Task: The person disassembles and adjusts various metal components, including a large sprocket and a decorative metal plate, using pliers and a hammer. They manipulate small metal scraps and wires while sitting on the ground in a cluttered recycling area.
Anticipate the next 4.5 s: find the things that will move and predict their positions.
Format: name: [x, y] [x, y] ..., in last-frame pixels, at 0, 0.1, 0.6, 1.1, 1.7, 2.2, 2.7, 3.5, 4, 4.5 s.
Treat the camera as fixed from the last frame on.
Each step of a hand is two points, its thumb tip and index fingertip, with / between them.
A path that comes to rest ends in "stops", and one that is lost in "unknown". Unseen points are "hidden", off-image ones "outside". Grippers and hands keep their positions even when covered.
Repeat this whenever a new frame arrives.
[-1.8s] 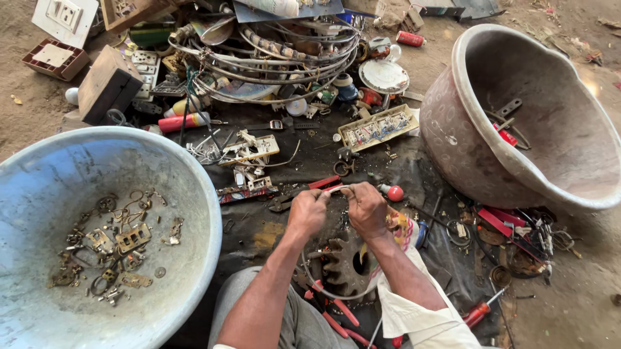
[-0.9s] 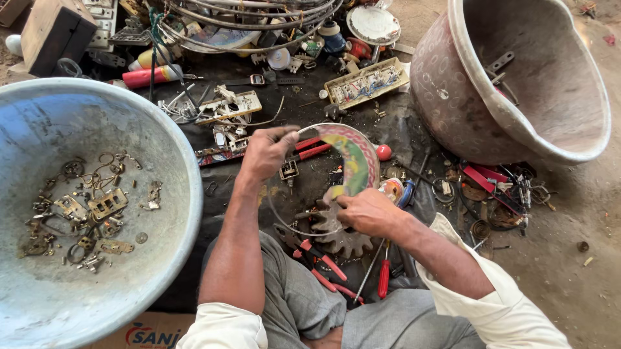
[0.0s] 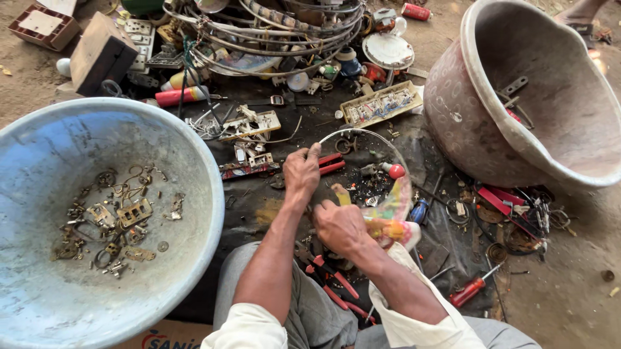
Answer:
thin metal hoop rim: [359, 182] [360, 185] [357, 191] [337, 159] [332, 156] [308, 137] [325, 143] [370, 202] [371, 189] [314, 161]
green and pink crescent-shaped plate piece: [393, 202] [395, 203] [389, 206] [360, 185] [358, 176] [327, 158] [329, 166] [386, 204] [379, 199] [342, 202]
orange and pink printed plate piece: [393, 231] [401, 237] [372, 263] [420, 251] hidden hidden hidden hidden hidden hidden
red and black handled pliers: [322, 271] [322, 271] [322, 271] [322, 271] [322, 271] [322, 271] [330, 278] [343, 246] [342, 240] [354, 279]
left hand: [319, 136]/[318, 162] [319, 138]/[321, 161] [325, 138]/[324, 160] [298, 127]/[307, 147] [291, 129]/[300, 150] [274, 121]/[291, 136] [302, 119]/[310, 143] [362, 204]/[349, 206] [364, 188]/[352, 195] [274, 113]/[275, 130]
right hand: [307, 212]/[314, 212] [309, 214]/[318, 216] [330, 195]/[331, 187] [446, 250]/[467, 235] [548, 8]/[552, 14] [340, 294]/[347, 275] [330, 295]/[333, 285] [361, 271]/[358, 259] [336, 257]/[336, 249] [353, 315]/[354, 277]

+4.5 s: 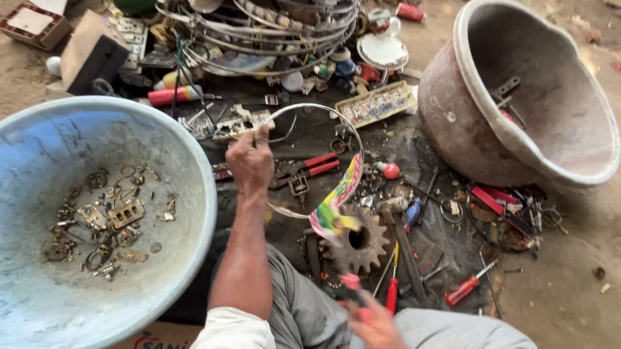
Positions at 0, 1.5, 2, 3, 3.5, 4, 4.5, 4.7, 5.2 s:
thin metal hoop rim: [309, 161] [254, 133] [254, 133] [254, 133] [301, 138] [354, 174] [308, 218] [316, 217] [315, 218]
green and pink crescent-shaped plate piece: [336, 202] [349, 192] [316, 116] outside outside stops
red and black handled pliers: [349, 279] [341, 242] [340, 251] [326, 278] [326, 278] [326, 278] [410, 253] [401, 239] [388, 238]
left hand: [268, 113]/[270, 130] [256, 115]/[214, 113] [303, 136]/[307, 136] [239, 149]/[192, 156] [254, 130]/[266, 132] [310, 142]/[321, 149] [297, 163]/[294, 165] [309, 168]/[310, 166] [307, 172]/[308, 168]
right hand: [348, 315]/[349, 277] [350, 276]/[347, 261] [354, 283]/[352, 265] [421, 25]/[443, 3] [349, 231]/[352, 213] [323, 294]/[328, 281] [405, 290]/[395, 255] [406, 270]/[396, 243] [400, 263]/[391, 239]

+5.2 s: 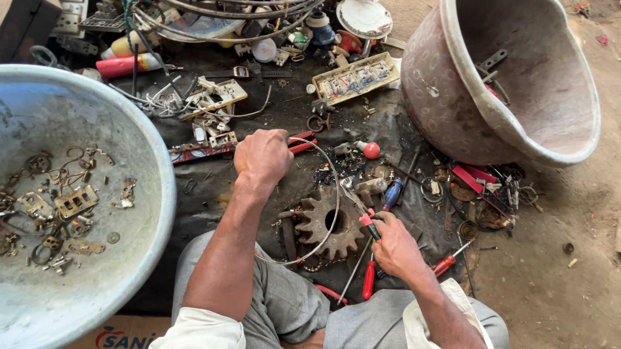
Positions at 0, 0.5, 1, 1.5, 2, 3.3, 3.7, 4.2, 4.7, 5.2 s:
thin metal hoop rim: [290, 201] [289, 200] [296, 194] [317, 204] [313, 203] [321, 194] [283, 177] stops
red and black handled pliers: [367, 219] [364, 221] [371, 233] [355, 247] [360, 237] [327, 173] [335, 208] [335, 197] stops
left hand: [282, 151]/[283, 147] [277, 149]/[284, 145] [278, 126]/[282, 124] [309, 125]/[317, 122] [328, 144]/[329, 147] [332, 203]/[334, 191] [273, 148]/[275, 139] [279, 154]/[281, 144] [286, 155]/[288, 147] [286, 155]/[288, 146]
right hand: [378, 243]/[370, 220] [374, 244]/[369, 228] [379, 259]/[373, 256] [357, 281]/[360, 274] [355, 271]/[359, 265] [331, 229]/[322, 223] [346, 249]/[322, 219] [346, 232]/[325, 209] [347, 227]/[329, 209] [345, 232]/[327, 212]

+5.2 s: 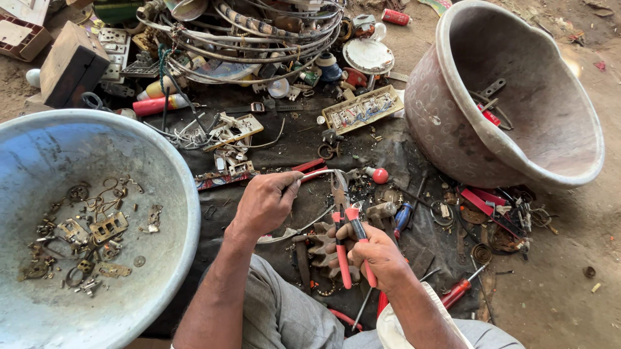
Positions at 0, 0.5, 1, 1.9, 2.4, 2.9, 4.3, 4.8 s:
thin metal hoop rim: [300, 207] [300, 207] [306, 196] [303, 195] [279, 192] [315, 185] [259, 154] [281, 151]
red and black handled pliers: [347, 221] [335, 219] [323, 201] [313, 197] [288, 253] [318, 283] [343, 267] [342, 263]
left hand: [299, 183]/[301, 175] [290, 179]/[293, 173] [270, 173]/[279, 169] [289, 168]/[289, 165] [256, 160]/[261, 160] [277, 147]/[282, 148] [222, 131]/[227, 133] [277, 132]/[286, 137]
right hand: [357, 256]/[339, 237] [332, 245]/[329, 240] [323, 221]/[323, 205] [330, 213]/[325, 198] [293, 269]/[288, 241] [320, 320]/[311, 306] [348, 295]/[349, 267] [336, 287]/[345, 262]

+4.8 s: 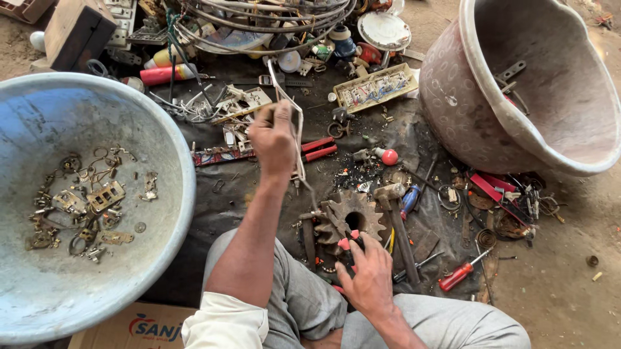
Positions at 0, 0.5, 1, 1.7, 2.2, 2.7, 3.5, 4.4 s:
thin metal hoop rim: [288, 124] [323, 118] [322, 129] [329, 133] [333, 135] [327, 142] [366, 143] [377, 181]
left hand: [284, 103]/[294, 109] [324, 114]/[335, 124] [295, 95]/[307, 105] [305, 111]/[319, 119] [309, 106]/[319, 114] [295, 111]/[303, 117] [325, 131]/[332, 144] [355, 139]/[354, 143]
right hand: [339, 265]/[348, 240] [310, 182]/[308, 176] [337, 219]/[333, 206] [319, 178]/[321, 170] [349, 159]/[343, 161] [364, 161]/[357, 165] [361, 151]/[357, 142] [366, 149]/[360, 150]

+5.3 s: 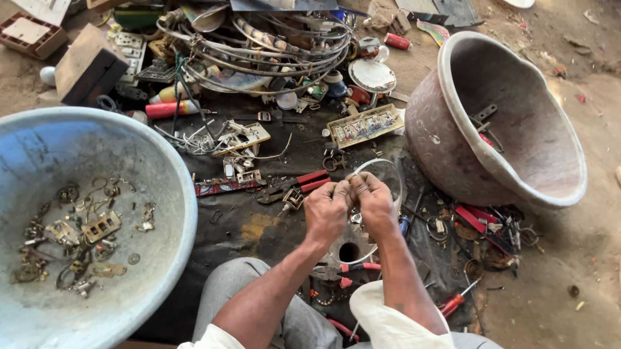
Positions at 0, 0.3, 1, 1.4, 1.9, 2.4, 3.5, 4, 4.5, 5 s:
thin metal hoop rim: [367, 210] [362, 208] [333, 240] [329, 255] [337, 263] [347, 261] [344, 244] [351, 224] [358, 221] [358, 215]
left hand: [343, 181]/[347, 189] [342, 179]/[344, 186] [337, 184]/[333, 187] [360, 204]/[350, 203] [349, 197]/[341, 196] [342, 193]/[331, 195] [318, 195]/[323, 195] [338, 190]/[335, 188] [315, 177]/[308, 185] [340, 189]/[332, 189]
right hand: [356, 176]/[347, 180] [354, 177]/[349, 178] [355, 194]/[355, 195] [380, 216]/[379, 222] [411, 212]/[399, 207] [402, 215]/[395, 212] [380, 184]/[370, 184] [355, 195]/[349, 198] [361, 184]/[355, 181] [364, 182]/[361, 183]

